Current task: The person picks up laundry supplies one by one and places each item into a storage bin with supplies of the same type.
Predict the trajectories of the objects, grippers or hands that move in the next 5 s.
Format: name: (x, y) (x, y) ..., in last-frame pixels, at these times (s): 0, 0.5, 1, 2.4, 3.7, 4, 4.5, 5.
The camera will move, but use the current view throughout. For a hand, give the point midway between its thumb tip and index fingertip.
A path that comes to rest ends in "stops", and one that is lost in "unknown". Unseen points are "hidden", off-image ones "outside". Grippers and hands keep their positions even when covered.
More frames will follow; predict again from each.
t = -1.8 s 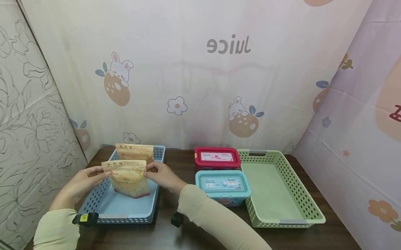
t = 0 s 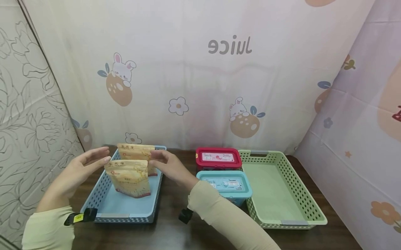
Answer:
right hand: (155, 158) (160, 158) (170, 161) (209, 171) (231, 174) (241, 175) (253, 173) (254, 178)

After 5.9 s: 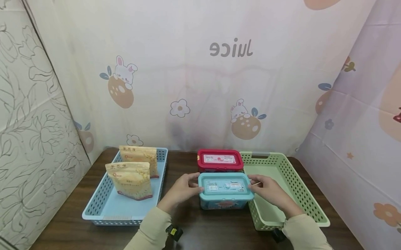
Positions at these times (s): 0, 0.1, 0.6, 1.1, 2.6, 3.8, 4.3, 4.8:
light blue lidded box: (226, 191) (226, 191) (221, 192) (215, 193) (207, 193) (208, 194) stops
left hand: (208, 183) (208, 183) (203, 183) (197, 184) (188, 189) (189, 187) (190, 187) (189, 182)
right hand: (255, 182) (254, 182) (250, 184) (244, 185) (237, 186) (237, 188) (238, 186) (240, 183)

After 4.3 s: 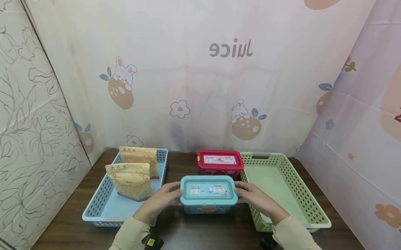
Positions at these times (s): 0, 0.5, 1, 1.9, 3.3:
light blue lidded box: (209, 194) (210, 192) (212, 185) (218, 179) (252, 176)
left hand: (190, 188) (190, 183) (190, 176) (193, 170) (230, 167)
right hand: (238, 187) (241, 184) (246, 178) (253, 171) (288, 170)

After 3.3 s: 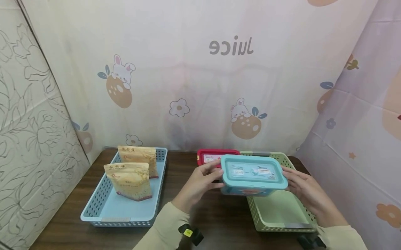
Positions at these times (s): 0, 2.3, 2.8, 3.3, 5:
light blue lidded box: (253, 176) (283, 174) (278, 169) (276, 164) (270, 167)
left hand: (230, 167) (263, 165) (261, 160) (260, 156) (256, 163)
right hand: (288, 170) (317, 171) unknown

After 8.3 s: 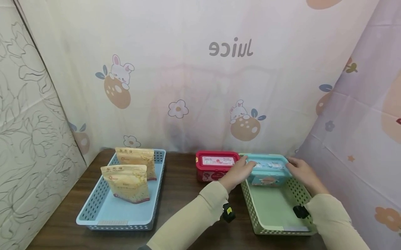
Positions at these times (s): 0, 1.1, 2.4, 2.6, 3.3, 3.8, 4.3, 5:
left hand: (259, 159) (232, 152) (206, 154) (207, 156) (206, 158) (206, 159) (205, 161) (202, 165)

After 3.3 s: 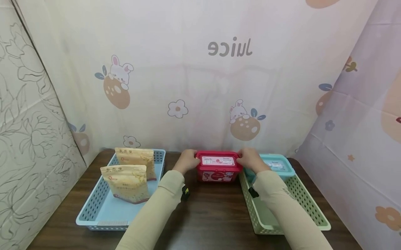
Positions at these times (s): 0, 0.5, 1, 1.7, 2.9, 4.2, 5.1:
red lidded box: (218, 166) (218, 166) (217, 169) (215, 173) (211, 184) (208, 195) (208, 195)
left hand: (206, 158) (206, 159) (204, 161) (201, 165) (195, 176) (190, 190) (190, 189)
right hand: (245, 161) (245, 162) (243, 164) (242, 165) (237, 176) (236, 188) (235, 188)

